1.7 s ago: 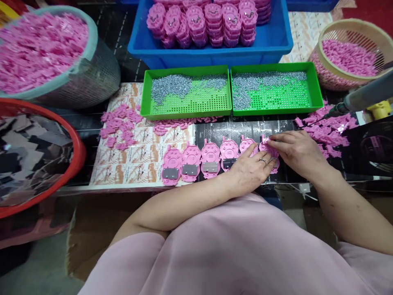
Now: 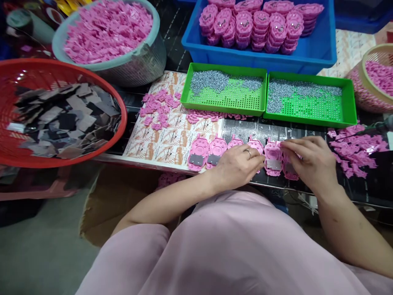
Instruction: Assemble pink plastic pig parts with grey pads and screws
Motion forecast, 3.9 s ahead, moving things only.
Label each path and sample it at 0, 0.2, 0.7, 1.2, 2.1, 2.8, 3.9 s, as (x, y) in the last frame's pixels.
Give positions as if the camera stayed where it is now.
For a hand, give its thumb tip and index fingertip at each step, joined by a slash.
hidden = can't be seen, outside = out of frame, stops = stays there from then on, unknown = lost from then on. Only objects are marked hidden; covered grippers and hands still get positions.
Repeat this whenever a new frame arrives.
small pink plastic part: hidden hidden hidden (361, 170) (313, 140) (271, 142) hidden
left hand: (266, 164)/(266, 160) (270, 171)/(276, 165) (269, 171)/(275, 164) (269, 166)/(275, 161) (275, 158)/(274, 141) (272, 156)/(274, 143) (266, 164)/(268, 153)
right hand: (284, 151)/(278, 146) (279, 147)/(274, 143) (274, 149)/(270, 144) (343, 167)/(355, 159) (311, 141)/(311, 137) (277, 144)/(272, 143) (272, 147)/(268, 143)

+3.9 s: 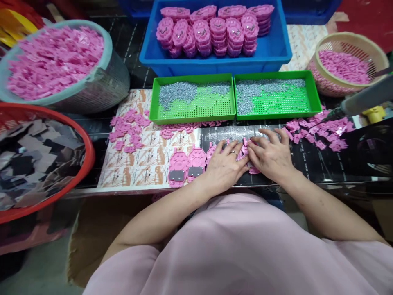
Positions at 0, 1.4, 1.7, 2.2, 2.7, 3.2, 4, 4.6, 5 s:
left hand: (248, 166)/(249, 155) (238, 160)/(242, 167) (225, 167)/(229, 155) (236, 174)/(236, 172) (234, 169)/(236, 164) (224, 161)/(225, 141) (209, 166)/(213, 162) (221, 182)/(221, 171) (151, 153)/(160, 145)
right hand: (251, 148)/(248, 145) (248, 166)/(235, 160) (245, 154)/(241, 150) (238, 150)/(235, 147) (236, 152)/(236, 146) (226, 174)/(217, 164) (226, 157)/(221, 153) (220, 157)/(220, 151) (218, 158)/(218, 152)

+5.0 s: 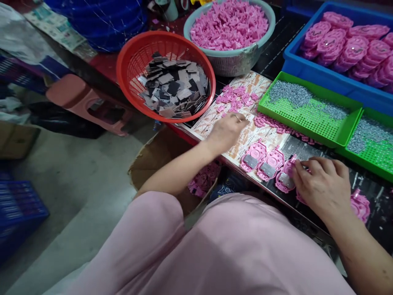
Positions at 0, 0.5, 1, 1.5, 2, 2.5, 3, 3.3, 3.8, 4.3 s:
small pink plastic part: hidden (259, 123) (283, 146) (280, 155) hidden hidden hidden hidden hidden hidden
left hand: (241, 127)/(249, 125) (259, 123)/(260, 122) (278, 144)/(280, 142) (290, 154)/(271, 163) (265, 152)/(265, 155) (266, 165)/(265, 163) (268, 167)/(264, 164) (268, 168)/(264, 164) (267, 137)/(276, 131) (273, 141)/(280, 135)
right hand: (292, 168)/(296, 163) (293, 160)/(294, 153) (290, 154)/(288, 147) (283, 165)/(284, 150) (290, 162)/(289, 155) (277, 159)/(279, 156) (280, 157)/(279, 157) (278, 156)/(280, 157) (282, 158)/(281, 155) (269, 166)/(270, 160)

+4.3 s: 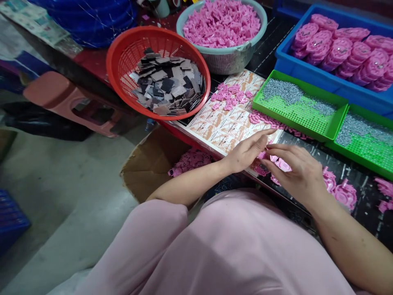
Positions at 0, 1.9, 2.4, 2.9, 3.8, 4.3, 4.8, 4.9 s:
grey electric screwdriver: hidden hidden hidden outside (368, 58) (317, 77) (348, 50) (356, 42)
left hand: (268, 135)/(274, 130) (260, 162)/(257, 143) (253, 162)/(255, 139) (264, 151)/(262, 130) stops

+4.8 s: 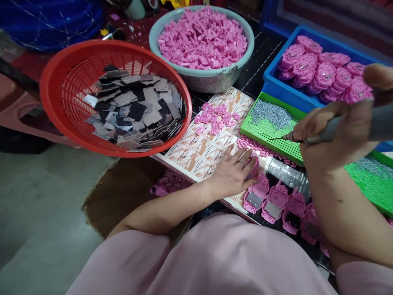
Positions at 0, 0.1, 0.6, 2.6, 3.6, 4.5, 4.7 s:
grey electric screwdriver: (351, 114) (359, 105) (356, 102) outside (372, 152) (374, 128) (362, 110)
pink pig casing with grey pad: (256, 193) (256, 193) (256, 193) (260, 191) (266, 175) stops
left hand: (257, 180)/(255, 160) (257, 180)/(254, 161) (255, 179)/(254, 160) (264, 204)/(265, 179) (273, 188)/(273, 167) stops

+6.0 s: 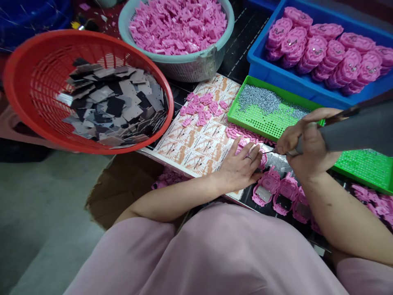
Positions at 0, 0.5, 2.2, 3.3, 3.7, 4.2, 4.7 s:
grey electric screwdriver: (345, 135) outside (386, 129) outside (386, 149) outside outside
pink pig casing with grey pad: (266, 187) (266, 187) (271, 168) stops
left hand: (263, 173)/(262, 154) (264, 187)/(266, 163) (278, 183)/(276, 158) (278, 182)/(277, 159) (278, 182)/(276, 158) (280, 181)/(277, 159) (278, 164)/(274, 164)
right hand: (303, 126)/(309, 121) outside outside (380, 132)/(388, 112) (340, 136)/(347, 126) (386, 137)/outside outside

